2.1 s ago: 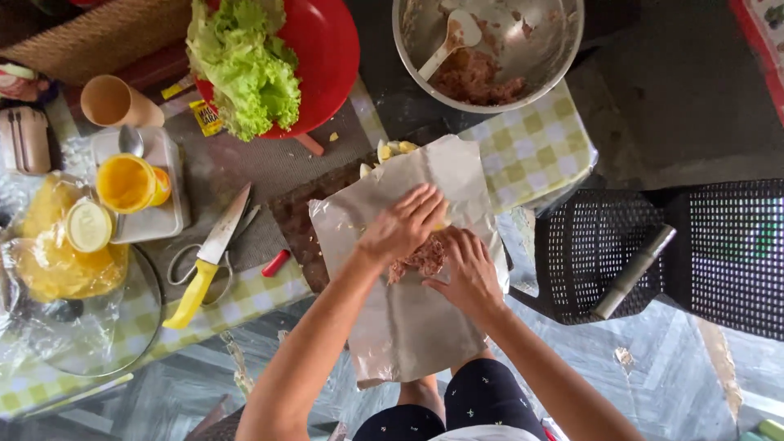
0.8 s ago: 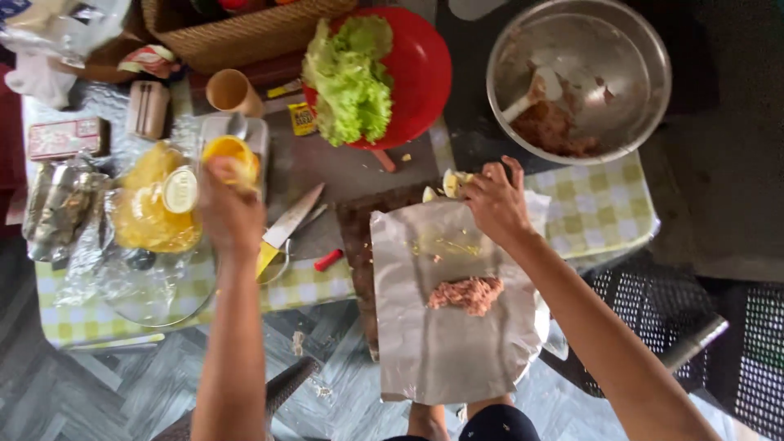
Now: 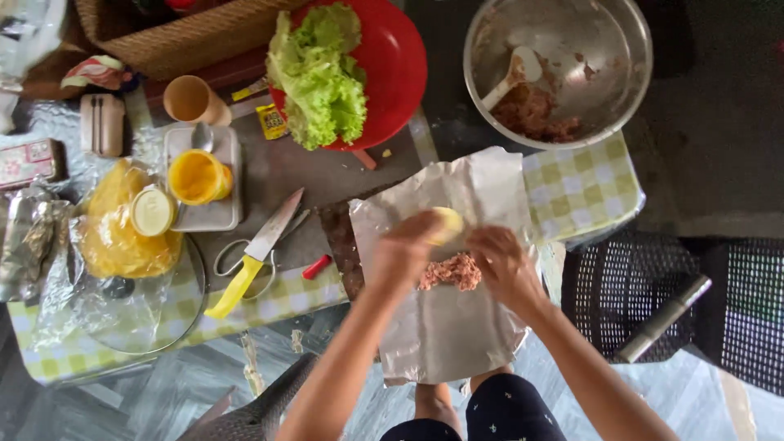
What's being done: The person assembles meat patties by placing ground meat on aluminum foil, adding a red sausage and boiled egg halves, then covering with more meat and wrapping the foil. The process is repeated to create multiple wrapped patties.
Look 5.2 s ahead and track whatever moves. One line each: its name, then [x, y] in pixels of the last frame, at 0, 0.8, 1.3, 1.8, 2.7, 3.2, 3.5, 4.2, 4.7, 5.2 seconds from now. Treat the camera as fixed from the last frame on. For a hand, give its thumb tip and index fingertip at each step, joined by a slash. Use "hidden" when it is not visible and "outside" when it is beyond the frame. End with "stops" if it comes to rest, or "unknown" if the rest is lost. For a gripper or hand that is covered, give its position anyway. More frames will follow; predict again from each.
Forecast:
yellow margarine tub: [198, 178] [198, 178] [198, 178] [198, 178] [198, 178] [216, 181] [204, 183] [172, 151] [137, 120] [137, 120]
round pale yellow lid: [152, 211] [152, 211] [152, 211] [152, 211] [154, 196] [217, 178] [207, 180] [172, 146] [135, 118] [135, 118]
pale yellow margarine seal paper: [445, 224] [417, 224] [380, 288] [357, 284] [273, 217] [273, 217] [273, 217] [273, 217] [274, 129] [278, 111]
left hand: [421, 239]/[433, 222] [410, 254]/[416, 245] [376, 299]/[380, 279] [345, 298]/[345, 281] [169, 228]/[149, 169] [219, 207]/[213, 152] [212, 199]/[200, 154] [152, 155]/[157, 145] [131, 141]/[115, 131] [388, 281]/[393, 257]
right hand: [477, 259]/[468, 247] [475, 270]/[470, 258] [489, 272]/[484, 254] [488, 244]/[484, 227] [264, 195]/[267, 183] [243, 184]/[254, 177] [240, 179]/[248, 176] [239, 187]/[251, 168] [289, 161]/[283, 133] [442, 274]/[440, 252]

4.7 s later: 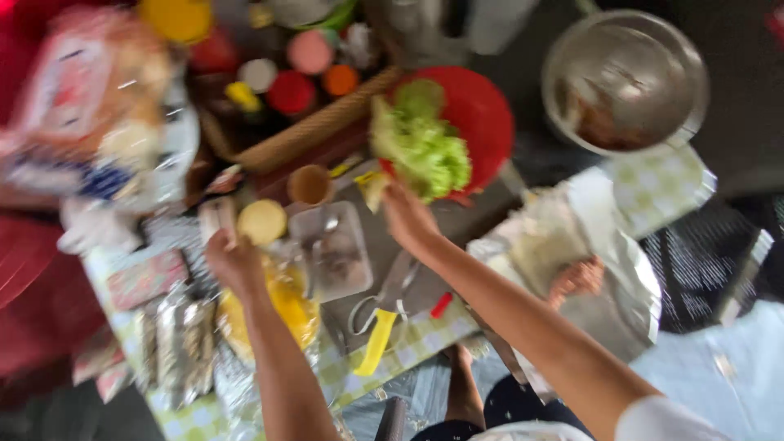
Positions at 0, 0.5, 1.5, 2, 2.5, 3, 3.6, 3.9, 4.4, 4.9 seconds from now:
pale yellow margarine seal paper: [375, 190] [384, 174] stops
long red sausage strip: [461, 198] [461, 198] [461, 198] [461, 198] [461, 198] [459, 193] [572, 254] [569, 277] [556, 278] [550, 283]
ground meat patty: [577, 281] [562, 278] [563, 269] [550, 276] [556, 267] [560, 275] [579, 267] [565, 272] [556, 273] [554, 278]
left hand: [246, 236]/[232, 232] [524, 295]/[522, 272] [552, 287]/[556, 267] [551, 294]/[544, 269] [544, 295]/[542, 275] [450, 202]/[457, 188] [560, 262]/[565, 240] [565, 296]/[565, 277] [556, 295]/[556, 281] [451, 306]/[445, 286]
right hand: [387, 215]/[378, 192] [563, 275]/[555, 256] [583, 281]/[579, 272] [564, 287]/[550, 269] [579, 308]/[558, 285] [568, 310]/[553, 290] [619, 263]/[611, 251] [592, 279]/[585, 269] [576, 273]/[570, 272] [579, 290]/[572, 252]

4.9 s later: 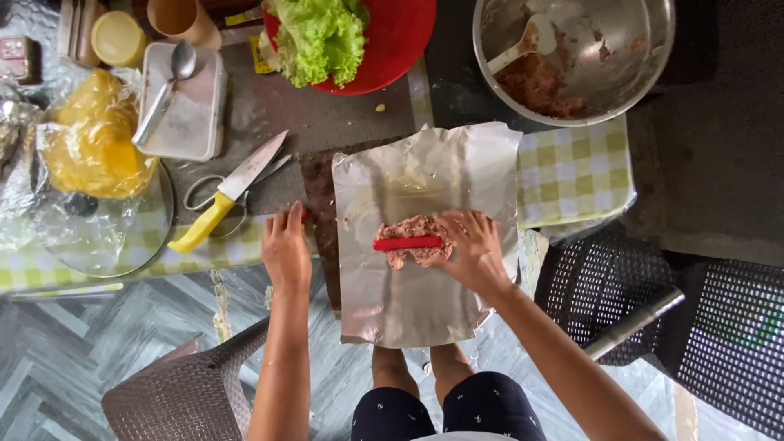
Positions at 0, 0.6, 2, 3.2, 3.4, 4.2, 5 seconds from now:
long red sausage strip: [407, 243] [407, 243] [429, 237] [421, 235] stops
short red sausage piece: [295, 216] [285, 211] [445, 237] [464, 233] stops
boiled egg wedge: hidden hidden hidden [343, 146] [396, 223] stops
ground meat patty: [414, 240] [414, 240] [438, 239] [427, 240] stops
left hand: [297, 224]/[296, 200] [292, 218]/[278, 207] [414, 209]/[416, 210] [351, 158]/[353, 139] [395, 229]/[397, 206] [396, 259]/[406, 247] [520, 124]/[520, 109]
right hand: [428, 260]/[438, 220] [442, 255]/[448, 230] [458, 251]/[451, 238] [455, 187]/[450, 168] [433, 253]/[424, 242] [430, 285]/[418, 261] [565, 145]/[569, 136]

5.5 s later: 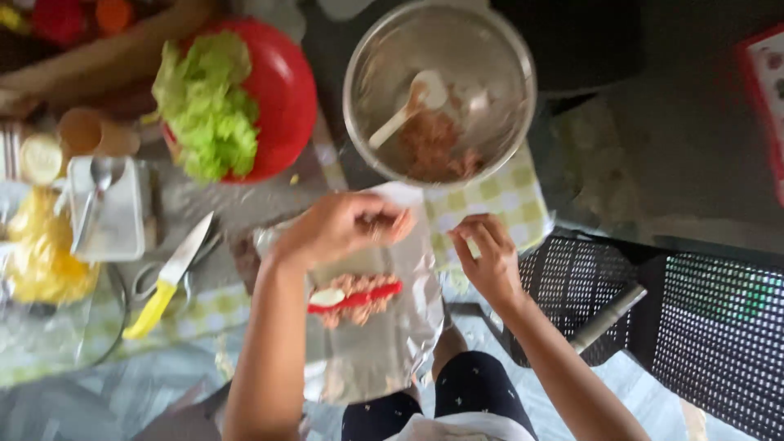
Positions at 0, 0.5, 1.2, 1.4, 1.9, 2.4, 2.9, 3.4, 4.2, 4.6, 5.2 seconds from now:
aluminum foil sheet: [355, 300] [355, 300] [355, 300] [355, 300] [355, 300] [355, 300] [355, 300] [355, 300] [351, 339] [337, 338] [313, 328]
boiled egg wedge: [350, 206] [350, 206] [350, 206] [350, 206] [350, 206] [350, 206] [350, 206] [350, 206] [350, 206] [350, 210] [351, 290]
ground meat patty: [356, 299] [361, 302] [360, 303] [368, 309] [376, 308] [386, 307] [357, 297] [359, 312] [347, 322] stops
left hand: [402, 233]/[410, 222] [345, 341]/[345, 321] [339, 339]/[338, 322] [337, 297]/[334, 287] [456, 151]/[457, 145] [486, 174]/[477, 176] [396, 314]/[402, 294] [373, 328]/[376, 313] [310, 272]/[326, 251] [346, 211]/[340, 193] [343, 287]/[338, 279]
right hand: [454, 237]/[459, 233] [364, 343]/[354, 332] [377, 340]/[366, 327] [385, 327]/[383, 321] [480, 207]/[487, 199] [481, 196]/[485, 191] [418, 300]/[419, 287] [401, 323]/[395, 310] [388, 273]/[371, 257] [384, 271]/[373, 259] [357, 204]/[369, 189]

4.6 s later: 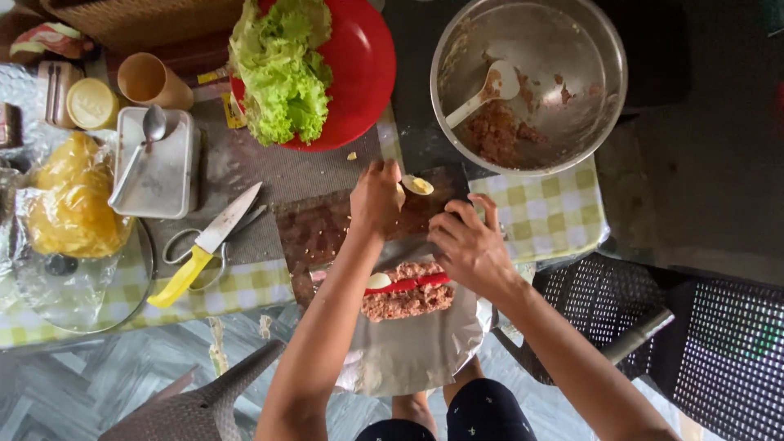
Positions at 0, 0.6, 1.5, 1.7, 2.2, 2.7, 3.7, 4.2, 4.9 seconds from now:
aluminum foil sheet: [410, 309] [405, 280] stops
boiled egg wedge: [399, 192] [407, 269] [404, 281] stops
boiled egg wedge: [418, 185] [420, 182] [431, 191] [434, 272] [434, 275] [434, 273] [446, 284] [428, 282] [444, 271]
left hand: [398, 192]/[394, 173] [399, 264]/[395, 255] [391, 280]/[395, 264] [373, 281]/[377, 267] [399, 289]/[405, 270] [404, 287]/[408, 272] [435, 290]/[431, 270] [418, 281]/[425, 265] [435, 251]/[441, 237]
right hand: [441, 253]/[433, 239] [412, 185]/[425, 172] [425, 202]/[424, 187] [425, 276]/[418, 258] [433, 287]/[427, 270] [437, 287]/[440, 272] [445, 291]/[434, 261] [445, 284]/[434, 276] [449, 279]/[446, 263]

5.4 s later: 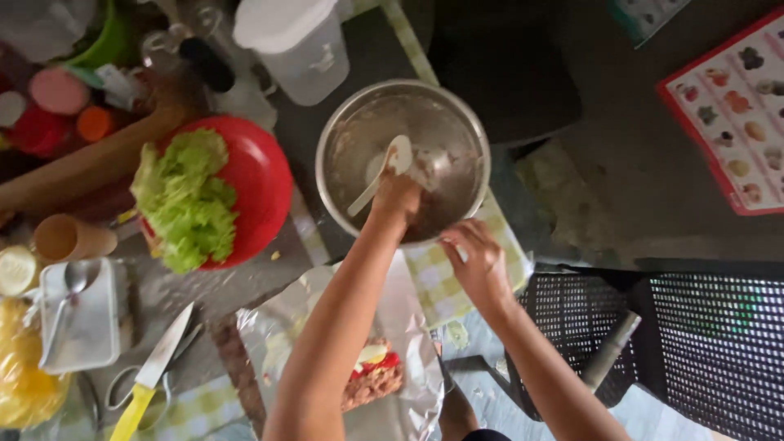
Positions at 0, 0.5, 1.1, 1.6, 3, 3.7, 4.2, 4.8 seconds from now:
ground meat patty: [370, 376] [370, 376] [364, 359] [360, 356] [381, 352] [359, 355] [363, 346] [366, 350]
left hand: [414, 190]/[415, 188] [391, 267]/[395, 258] [357, 353]/[359, 341] [348, 352]/[348, 333] [421, 216]/[423, 212] [330, 355]/[342, 342] [341, 344]/[348, 330] [356, 364]/[338, 328]
right hand: [445, 242]/[446, 233] [444, 255]/[436, 245] [373, 352]/[361, 330] [378, 350]/[358, 325] [457, 228]/[459, 221] [364, 256]/[352, 250] [387, 213]/[385, 211] [372, 335]/[363, 310]

